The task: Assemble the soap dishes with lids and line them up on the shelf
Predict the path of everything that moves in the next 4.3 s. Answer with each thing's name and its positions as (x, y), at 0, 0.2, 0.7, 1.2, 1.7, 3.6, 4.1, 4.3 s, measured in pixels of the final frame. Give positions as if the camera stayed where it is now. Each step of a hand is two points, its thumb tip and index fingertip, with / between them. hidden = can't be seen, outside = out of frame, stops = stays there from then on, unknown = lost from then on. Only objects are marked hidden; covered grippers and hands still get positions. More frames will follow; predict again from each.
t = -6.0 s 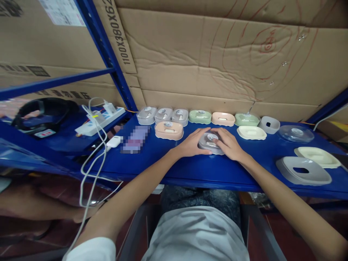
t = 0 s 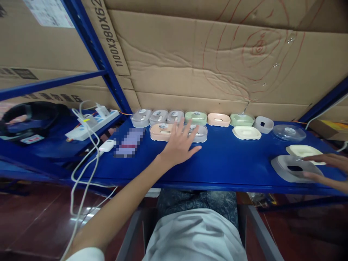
gray slotted soap dish: (295, 169) (291, 168) (274, 166) (246, 136) (225, 127) (212, 121) (211, 119) (203, 119)
cream soap dish tray: (247, 133) (247, 133) (243, 138) (230, 143) (219, 131) hidden hidden hidden
clear plastic lid: (289, 132) (289, 132) (289, 132) (289, 132) (289, 132) hidden (237, 111) (209, 113)
left hand: (201, 146)/(200, 126) (232, 146)/(233, 129) (241, 146)/(235, 134) (236, 153)/(232, 122) (221, 120)/(218, 117) (204, 113)/(207, 112) (203, 110)/(210, 111) (199, 106)/(211, 109)

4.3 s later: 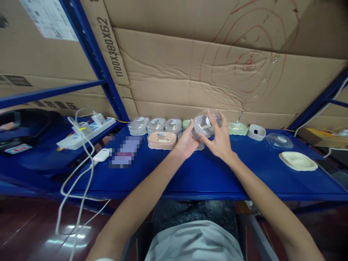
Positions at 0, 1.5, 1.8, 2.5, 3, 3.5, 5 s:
gray slotted soap dish: (203, 128) hidden (224, 139) (219, 140) (218, 139) (217, 139) (221, 139)
clear plastic lid: (208, 123) (215, 133) (224, 135) (218, 136) (217, 136) (216, 135) (221, 135)
left hand: (198, 116)/(209, 119) (211, 128)/(208, 126) (203, 135)/(203, 127) (199, 145)/(201, 132) (203, 146)/(200, 131) (204, 146)/(200, 131) (209, 151)/(211, 135)
right hand: (198, 135)/(207, 112) (225, 125)/(220, 126) (230, 125)/(230, 132) (225, 131)/(225, 139) (224, 130)/(223, 138) (224, 131)/(223, 137) (256, 139)/(256, 138)

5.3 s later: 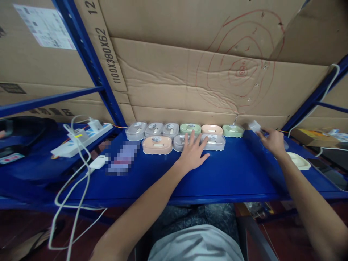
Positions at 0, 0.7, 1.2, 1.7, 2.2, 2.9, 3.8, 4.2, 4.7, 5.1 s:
gray slotted soap dish: (254, 127) (206, 135) (204, 136) (204, 135) (207, 138) (208, 139) (200, 137) (200, 138) (207, 139) (205, 140)
cream soap dish tray: (299, 162) (299, 162) (299, 162) (299, 162) (299, 162) (299, 162) (288, 159) (287, 155) (222, 140) (219, 136)
clear plastic lid: (276, 142) (276, 142) (276, 142) (268, 141) (244, 129) (228, 141) (244, 154) stops
left hand: (209, 153)/(208, 137) (204, 130)/(206, 130) (198, 126)/(205, 129) (197, 126)/(205, 130) (198, 128)/(207, 131) (204, 130)/(208, 132) (198, 130)/(197, 131) (200, 131)/(196, 131) (205, 129)/(206, 130) (206, 132)/(199, 128)
right hand: (257, 131)/(257, 131) (218, 154)/(209, 147) (277, 148)/(286, 144) (259, 141)/(269, 137) (232, 144)/(240, 116) (221, 152)/(227, 126) (279, 161)/(285, 161) (284, 164)/(285, 163) (226, 161)/(214, 162) (224, 147)/(224, 134)

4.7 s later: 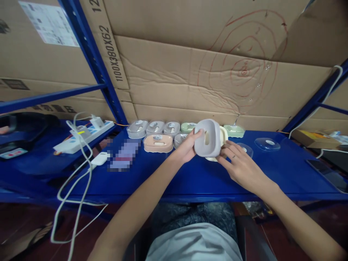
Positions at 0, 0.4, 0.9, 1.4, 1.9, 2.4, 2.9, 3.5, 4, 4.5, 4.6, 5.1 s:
clear plastic lid: (245, 150) (245, 150) (245, 150) (245, 150) (245, 150) (245, 150) (245, 150) (245, 150) (245, 150) (241, 152) (240, 153) (214, 140)
left hand: (206, 129)/(206, 129) (207, 131)/(200, 127) (207, 131)/(204, 128) (209, 134)/(206, 131) (204, 125)/(213, 130) (200, 128)/(210, 128) (198, 129)/(208, 128) (214, 139)/(211, 133) (209, 138)/(206, 135) (199, 126)/(205, 128) (198, 126)/(206, 128) (201, 126)/(212, 130)
right hand: (226, 161)/(214, 161) (224, 146)/(225, 134) (211, 138)/(213, 129) (212, 138)/(213, 135) (218, 136)/(215, 143) (217, 136)/(215, 146) (218, 136)/(217, 148) (217, 137)/(214, 142) (220, 137)/(217, 136) (230, 153)/(241, 147) (230, 156)/(238, 146) (214, 149)/(215, 128)

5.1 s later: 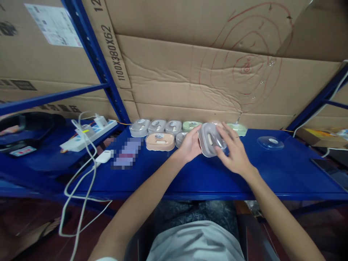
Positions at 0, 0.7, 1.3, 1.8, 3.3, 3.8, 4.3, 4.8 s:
gray slotted soap dish: (210, 140) (209, 140) (209, 138) (212, 137) (241, 133) (243, 144) (238, 139) (237, 139)
clear plastic lid: (216, 138) (211, 140) (211, 137) (214, 137) (243, 130) (243, 141) (238, 136) (238, 136)
left hand: (203, 124)/(214, 128) (210, 130)/(215, 130) (215, 135)/(213, 128) (216, 136)/(210, 124) (205, 122)/(209, 127) (205, 122)/(208, 130) (206, 124)/(208, 131) (211, 133)/(210, 135)
right hand: (216, 147)/(218, 126) (207, 149)/(211, 128) (207, 151)/(217, 128) (216, 143)/(218, 126) (240, 142)/(250, 127) (245, 149)/(245, 137) (243, 146)/(240, 133) (246, 146)/(244, 129)

